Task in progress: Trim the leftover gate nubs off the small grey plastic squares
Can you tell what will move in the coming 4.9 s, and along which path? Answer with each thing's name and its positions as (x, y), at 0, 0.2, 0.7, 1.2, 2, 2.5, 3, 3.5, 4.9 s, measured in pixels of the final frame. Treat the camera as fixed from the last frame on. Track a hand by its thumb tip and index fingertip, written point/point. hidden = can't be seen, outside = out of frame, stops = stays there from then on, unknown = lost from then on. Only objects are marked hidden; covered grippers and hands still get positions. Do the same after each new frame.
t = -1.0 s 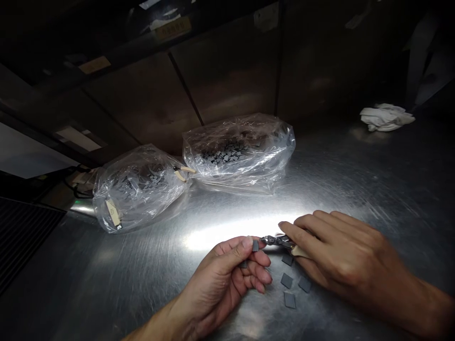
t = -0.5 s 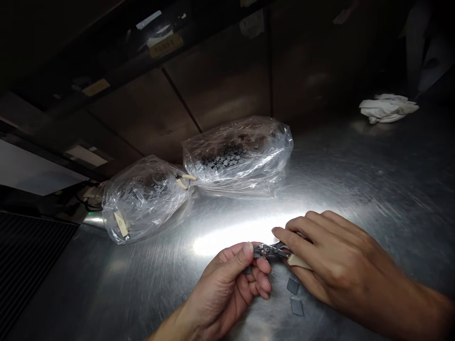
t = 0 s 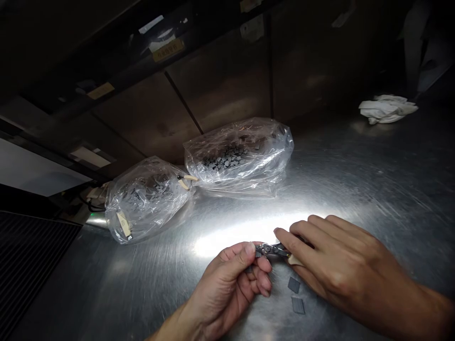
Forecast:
small grey plastic square: (257, 251) (258, 252) (256, 249) (257, 251) (258, 255) (259, 256) (260, 257) (260, 257) (258, 261)
left hand: (258, 245)/(263, 253) (258, 245)/(264, 253) (255, 242)/(262, 248) (256, 242)/(263, 261) (253, 236)/(271, 260) (258, 241)/(269, 263) (257, 241)/(268, 265) (258, 242)/(267, 266) (256, 240)/(267, 277)
right hand: (295, 244)/(279, 237) (299, 245)/(281, 238) (293, 246)/(275, 237) (291, 245)/(277, 237) (292, 244)/(278, 236) (296, 246)/(280, 240) (296, 254)/(279, 245) (295, 254)/(280, 247) (293, 245)/(280, 242)

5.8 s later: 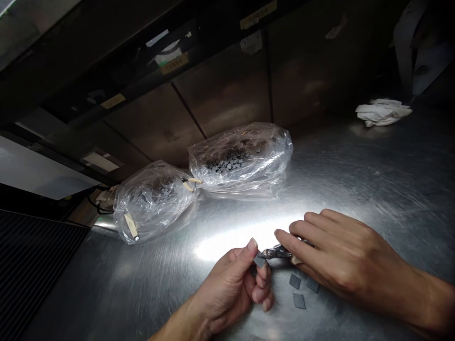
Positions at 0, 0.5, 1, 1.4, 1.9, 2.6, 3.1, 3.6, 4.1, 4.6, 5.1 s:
metal side cutters with cream handles: (281, 252) (304, 217) (305, 255) (288, 253) (290, 246) (285, 247) stops
small grey plastic square: hidden (306, 260) (287, 261) (273, 263) (263, 252) stops
left hand: (257, 236)/(263, 282) (261, 239)/(270, 270) (261, 246)/(267, 255) (273, 257)/(284, 265) (264, 246)/(270, 246) (265, 244)/(270, 246) (264, 243)/(270, 245) (263, 243)/(271, 243) (265, 246)/(266, 238) (267, 246)/(267, 240) (268, 247)/(268, 241)
right hand: (293, 241)/(281, 239) (307, 221)/(296, 221) (310, 260)/(309, 267) (274, 266)/(281, 281) (303, 243)/(289, 248) (300, 236)/(282, 231) (301, 238)/(285, 232) (304, 241)/(287, 236) (304, 238)/(286, 235) (300, 239)/(284, 234) (300, 238)/(285, 236)

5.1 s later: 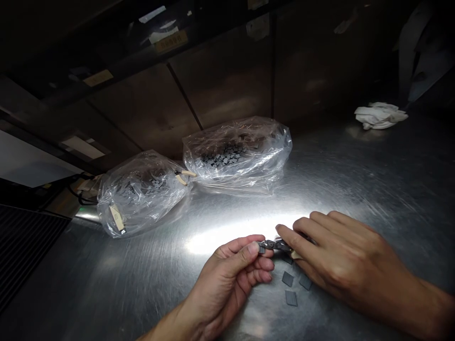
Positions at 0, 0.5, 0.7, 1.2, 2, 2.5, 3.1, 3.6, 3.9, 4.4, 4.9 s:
metal side cutters with cream handles: (281, 245) (284, 240) (285, 238) (285, 238) (282, 247) (283, 250) (282, 250) (286, 237) (283, 241) stops
left hand: (265, 245)/(264, 239) (262, 243)/(262, 236) (260, 242)/(262, 236) (259, 242)/(260, 244) (262, 244)/(260, 239) (263, 243)/(261, 240) (264, 244)/(262, 239) (258, 239)/(258, 247) (254, 237)/(256, 248) (255, 238)/(257, 244) (255, 238)/(263, 240)
right hand: (297, 236)/(281, 234) (298, 237)/(282, 232) (299, 234)/(286, 232) (298, 233)/(285, 233) (294, 247)/(278, 242) (293, 249)/(277, 244) (296, 249)/(282, 249) (294, 236)/(281, 233) (297, 237)/(283, 235) (295, 236)/(281, 230) (296, 240)/(282, 233)

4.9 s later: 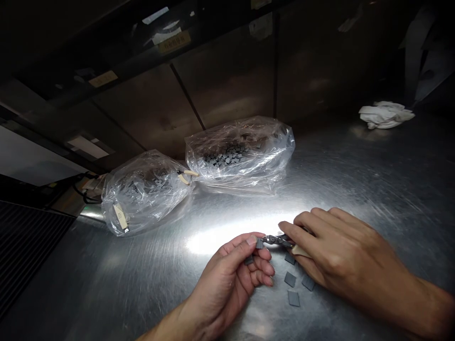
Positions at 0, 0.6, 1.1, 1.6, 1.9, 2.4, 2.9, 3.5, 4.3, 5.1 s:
metal side cutters with cream handles: (284, 241) (284, 242) (290, 233) (293, 259) (289, 258) (293, 258) (288, 241) stops
small grey plastic square: (259, 242) (259, 243) (259, 245) (257, 248) (245, 249) hidden hidden hidden hidden hidden
small grey plastic square: (290, 258) (290, 258) (290, 258) (285, 262) (282, 265) (276, 271) (261, 247) stops
left hand: (257, 238)/(265, 239) (258, 238)/(265, 240) (256, 238)/(267, 242) (254, 242)/(262, 243) (248, 234)/(256, 245) (276, 262)/(275, 269) (262, 242)/(266, 240) stops
right hand: (299, 240)/(284, 233) (298, 238)/(284, 233) (301, 232)/(291, 232) (307, 258)/(284, 264) (295, 257)/(281, 263) (277, 271)/(281, 277) (302, 240)/(280, 234) (302, 241)/(283, 235) stops

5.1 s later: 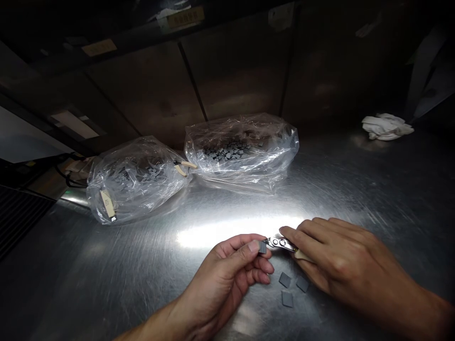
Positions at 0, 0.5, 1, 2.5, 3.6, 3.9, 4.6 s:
metal side cutters with cream handles: (286, 244) (296, 228) (305, 229) (285, 246) stops
right hand: (299, 244)/(283, 237) (314, 225)/(290, 216) (326, 221)/(297, 213) (297, 241)/(281, 232) (301, 239)/(282, 226) (300, 240)/(284, 231) (302, 240)/(285, 235)

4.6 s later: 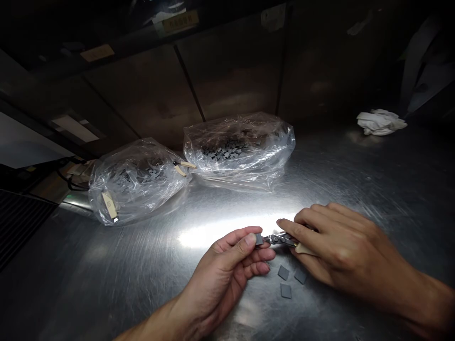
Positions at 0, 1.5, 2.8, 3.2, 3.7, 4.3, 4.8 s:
metal side cutters with cream handles: (285, 241) (286, 244) (282, 247) (284, 238) (282, 241) (283, 242) (293, 230)
right hand: (299, 234)/(282, 230) (299, 238)/(282, 234) (296, 242)/(280, 239) (299, 238)/(281, 235) (296, 239)/(283, 239) (299, 235)/(288, 242) (300, 233)/(290, 237)

